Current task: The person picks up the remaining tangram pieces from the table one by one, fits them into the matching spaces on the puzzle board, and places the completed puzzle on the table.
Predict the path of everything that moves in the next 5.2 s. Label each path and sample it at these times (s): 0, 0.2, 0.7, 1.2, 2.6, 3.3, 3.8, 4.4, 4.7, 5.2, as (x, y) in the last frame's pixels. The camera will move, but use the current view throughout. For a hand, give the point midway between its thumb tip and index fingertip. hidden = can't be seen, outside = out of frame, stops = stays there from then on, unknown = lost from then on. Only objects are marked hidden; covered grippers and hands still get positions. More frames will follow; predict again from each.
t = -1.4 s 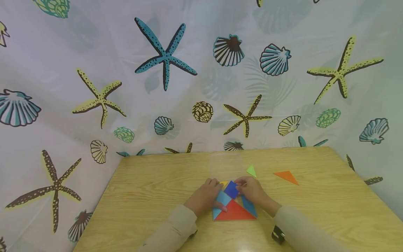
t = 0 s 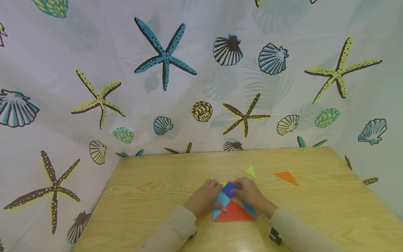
right hand: (231, 184) (229, 187) (229, 188) (229, 187) (255, 167) (251, 170) (249, 170) (249, 168) (248, 169) (252, 165)

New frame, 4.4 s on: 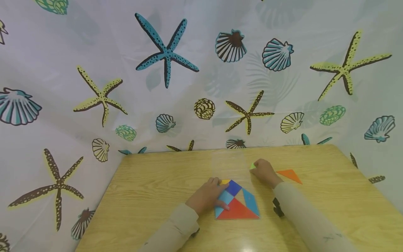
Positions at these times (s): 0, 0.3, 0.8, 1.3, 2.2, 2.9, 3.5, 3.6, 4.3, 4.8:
small light green triangle tangram piece: (253, 167) (253, 168) (255, 169) (259, 175) (245, 194) (240, 196) stops
right hand: (252, 166) (251, 167) (255, 164) (259, 168) (245, 185) (241, 187) (240, 185) (240, 186) (239, 190) (239, 191)

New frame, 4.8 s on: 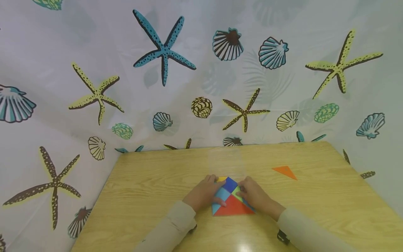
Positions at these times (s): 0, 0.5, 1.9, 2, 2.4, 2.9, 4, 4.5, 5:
orange triangle tangram piece: (286, 172) (286, 172) (285, 172) (285, 172) (285, 171) (282, 171) (279, 169) (270, 170) (265, 176)
right hand: (236, 187) (236, 186) (285, 170) (284, 170) (283, 171) (282, 171) (279, 164) (272, 165) (267, 172)

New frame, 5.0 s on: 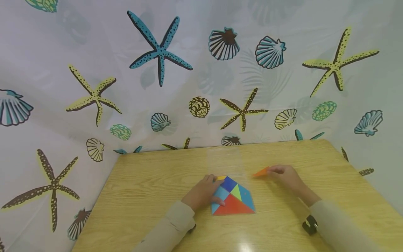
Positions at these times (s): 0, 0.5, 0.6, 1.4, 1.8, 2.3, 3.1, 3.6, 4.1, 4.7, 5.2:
orange triangle tangram piece: (263, 173) (261, 173) (261, 176) (248, 178) (243, 179) (241, 179) stops
right hand: (265, 169) (264, 167) (263, 165) (247, 166) (241, 168) (238, 169) (241, 171) (243, 175) (242, 175) (241, 177) (236, 184)

